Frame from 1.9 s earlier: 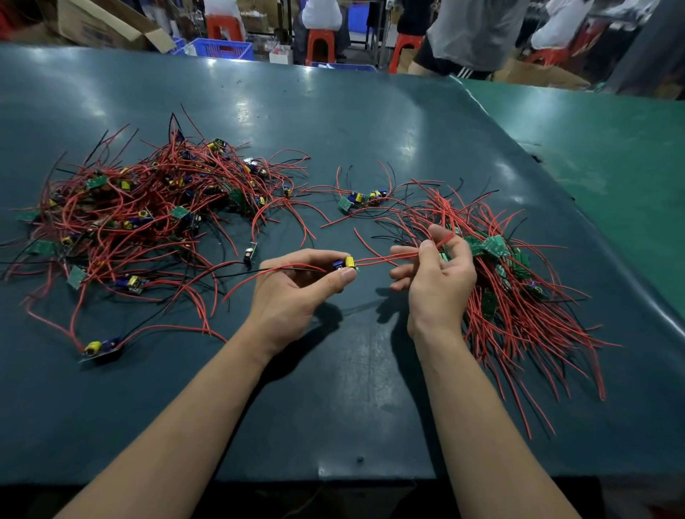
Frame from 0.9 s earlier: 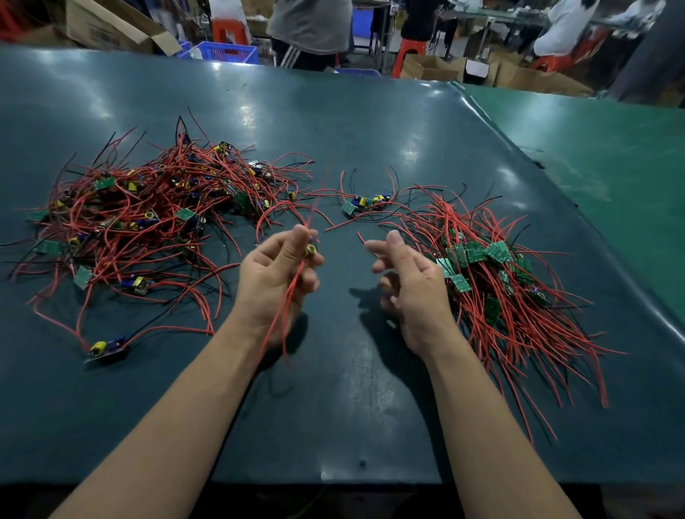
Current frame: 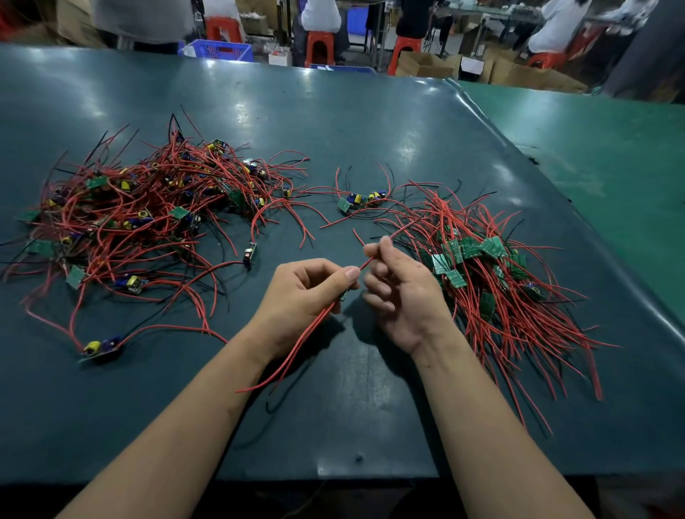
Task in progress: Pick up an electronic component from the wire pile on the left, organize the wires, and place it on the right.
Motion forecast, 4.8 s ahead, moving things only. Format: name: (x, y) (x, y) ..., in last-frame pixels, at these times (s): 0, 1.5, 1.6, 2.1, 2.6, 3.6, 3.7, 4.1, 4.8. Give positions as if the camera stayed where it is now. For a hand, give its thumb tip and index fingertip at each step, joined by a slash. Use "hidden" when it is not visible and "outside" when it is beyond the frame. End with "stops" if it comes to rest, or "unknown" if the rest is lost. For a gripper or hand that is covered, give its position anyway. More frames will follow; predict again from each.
small circuit board with red wires: (340, 291) (345, 306) (345, 303) (344, 304) (346, 306) (348, 316) (346, 315) (345, 301) hidden
left hand: (357, 270)/(354, 289) (360, 290)/(359, 305) (362, 287)/(358, 301) (359, 288)/(356, 305) (360, 290)/(357, 308) (370, 296)/(362, 317) (368, 295)/(363, 316) (358, 279)/(357, 298) (232, 215)/(292, 234)
right hand: (380, 238)/(365, 251) (375, 255)/(367, 246) (381, 248)/(375, 241) (393, 254)/(379, 242) (385, 252)/(378, 245) (422, 234)/(402, 251) (415, 233)/(395, 238) (430, 219)/(401, 234) (441, 217)/(419, 241)

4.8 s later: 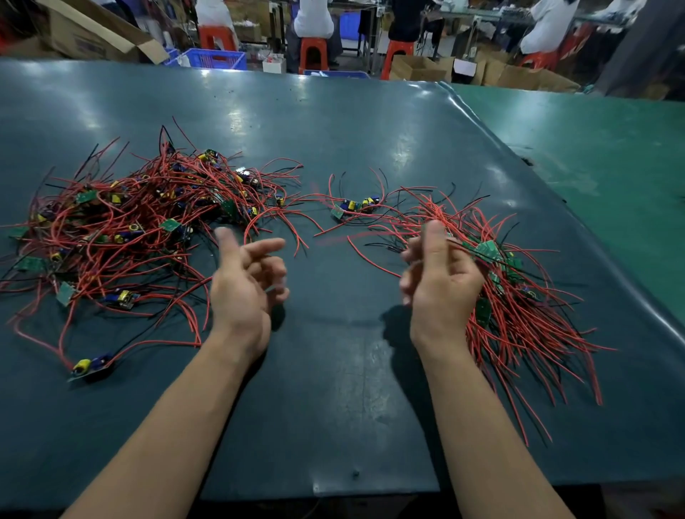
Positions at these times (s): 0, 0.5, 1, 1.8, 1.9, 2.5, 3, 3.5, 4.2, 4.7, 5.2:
small circuit board with red wires: hidden hidden (295, 251) (337, 261) (334, 262) (341, 276) (337, 274) (339, 279) (343, 282) (339, 279) (325, 263)
left hand: (222, 227)/(283, 244) (280, 268)/(266, 245) (291, 260)/(294, 223) (334, 272)/(335, 255) (333, 274)/(336, 254) (344, 291)/(336, 270) (340, 289)/(333, 269) (343, 293)/(337, 278) (345, 296)/(340, 282) (338, 292)/(334, 279) (326, 274)/(319, 262)
right hand: (433, 223)/(411, 248) (384, 249)/(370, 260) (344, 256)/(337, 257) (349, 254)/(343, 263) (351, 256)/(345, 253) (353, 257)/(346, 264) (386, 249)/(395, 242) (400, 242)/(406, 247) (427, 243)/(436, 215) (442, 240)/(466, 219) (401, 237)/(446, 222)

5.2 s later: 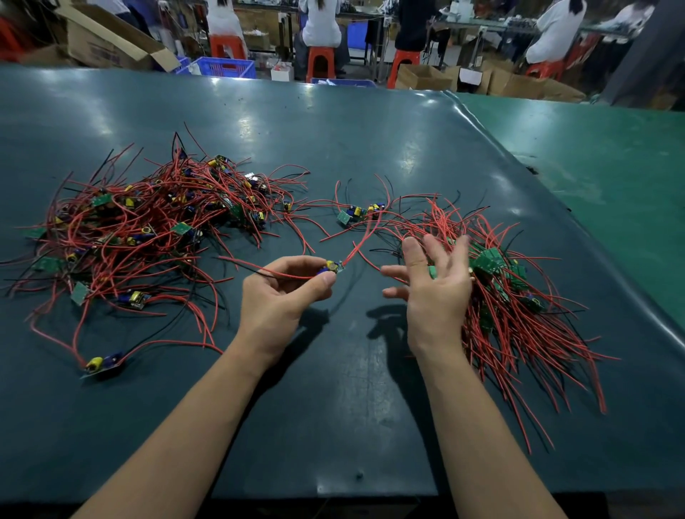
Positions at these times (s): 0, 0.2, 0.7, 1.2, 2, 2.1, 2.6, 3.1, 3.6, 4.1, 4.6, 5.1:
small circuit board with red wires: (332, 268) (341, 275) (347, 280) (349, 281) (337, 266) (324, 255) (339, 293) (346, 305) (342, 310) (342, 305) (334, 279) (323, 297)
left hand: (332, 278)/(326, 266) (336, 283)/(335, 271) (345, 291)/(340, 284) (342, 290)/(337, 283) (334, 281)/(328, 265) (315, 265)/(310, 253) (334, 275)/(353, 277) (352, 299)/(357, 298) (348, 304)/(359, 310) (344, 301)/(361, 308) (328, 273)/(339, 274) (319, 265)/(314, 271)
right hand: (407, 243)/(451, 229) (351, 264)/(343, 256) (388, 259)/(386, 242) (413, 251)/(406, 238) (437, 257)/(447, 236) (416, 264)/(424, 244) (350, 264)/(332, 270) (358, 268)/(352, 255) (386, 255)/(376, 248) (455, 239)/(434, 240) (324, 296)/(322, 298) (330, 296)/(337, 304)

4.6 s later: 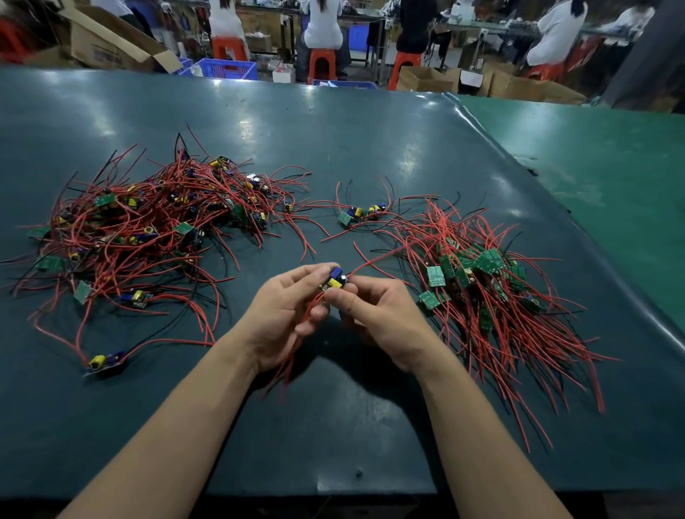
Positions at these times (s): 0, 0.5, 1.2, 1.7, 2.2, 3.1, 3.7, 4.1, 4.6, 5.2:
small circuit board with red wires: (335, 279) (324, 296) hidden hidden hidden hidden hidden hidden hidden hidden
small circuit board with red wires: (186, 230) (186, 230) (186, 230) (192, 226) (355, 272) (337, 276) (347, 295) (339, 304) (343, 310) (346, 316)
left hand: (329, 273)/(340, 274) (320, 265)/(315, 271) (223, 265)/(181, 245) (193, 228)/(180, 217) (338, 282)/(354, 277) (330, 268)/(348, 273) (346, 293)/(367, 292) (335, 302)/(361, 309) (352, 292)/(363, 314) (354, 301)/(364, 323)
right hand: (325, 295)/(323, 298) (331, 295)/(337, 304) (425, 237)/(399, 244) (389, 247)/(368, 256) (364, 260)/(352, 260) (346, 274)/(339, 261) (363, 259)/(355, 273) (385, 254)/(383, 256) (404, 244)/(405, 253) (417, 252)/(426, 254)

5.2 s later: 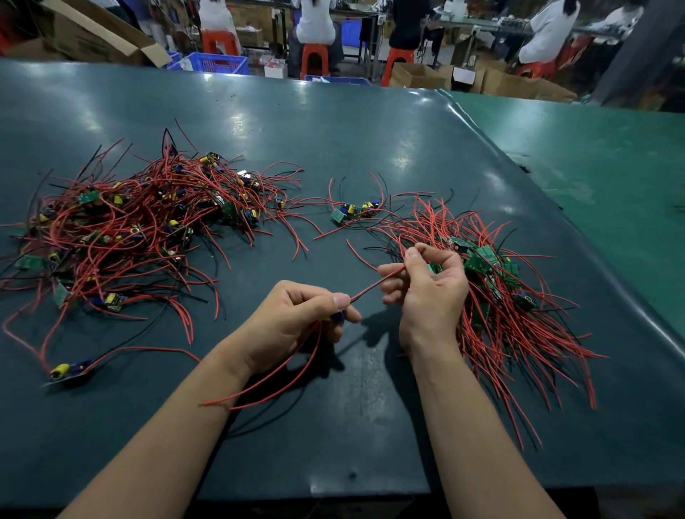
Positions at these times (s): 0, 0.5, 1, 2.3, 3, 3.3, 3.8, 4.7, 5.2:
small circuit board with red wires: (338, 316) (337, 301) (317, 261) (267, 235) (438, 231) hidden hidden hidden hidden
left hand: (347, 299)/(357, 322) (342, 277)/(357, 305) (319, 261)/(314, 255) (266, 238)/(271, 244) (299, 246)/(317, 264) (314, 261)/(314, 274) (221, 262)/(205, 249) (198, 261)/(170, 240) (204, 248)/(189, 248)
right hand: (411, 249)/(420, 251) (421, 239)/(419, 246) (322, 279)/(318, 255) (444, 243)/(428, 245) (433, 234)/(426, 249) (411, 239)/(391, 247) (360, 259)/(354, 264) (352, 267)/(347, 270) (347, 269)/(341, 275)

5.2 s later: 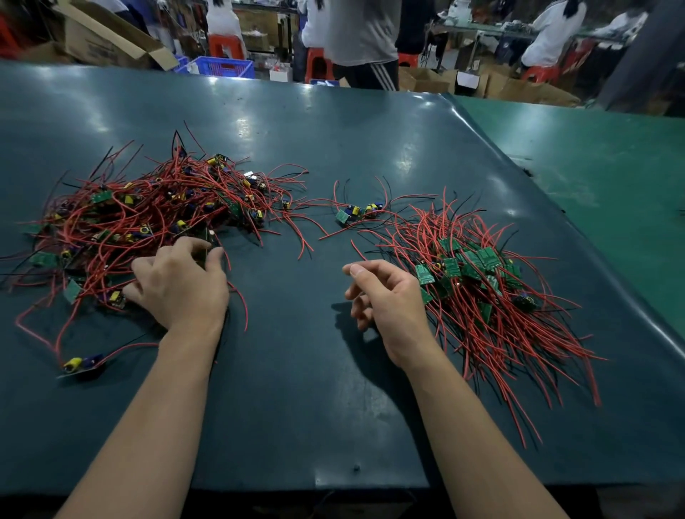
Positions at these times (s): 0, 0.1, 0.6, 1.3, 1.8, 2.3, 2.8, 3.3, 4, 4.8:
small circuit board with red wires: hidden hidden (241, 266) (294, 265) (339, 263) (320, 277) (343, 300) (332, 316) (325, 321) (328, 270)
left hand: (212, 247)/(198, 247) (213, 235)/(199, 228) (216, 264)/(217, 251) (340, 272)/(344, 252) (340, 269)/(340, 278) (321, 258)/(337, 263) (348, 294)/(359, 300) (352, 308)/(358, 314) (342, 314)/(353, 324) (319, 265)/(312, 263)
right hand: (351, 269)/(346, 274) (349, 269)/(344, 275) (347, 272)/(342, 278) (344, 266)/(339, 264) (351, 260)/(339, 257) (348, 269)/(337, 257) (350, 263)/(348, 278) (375, 259)/(377, 243) (389, 255)/(381, 247) (325, 286)/(323, 258)

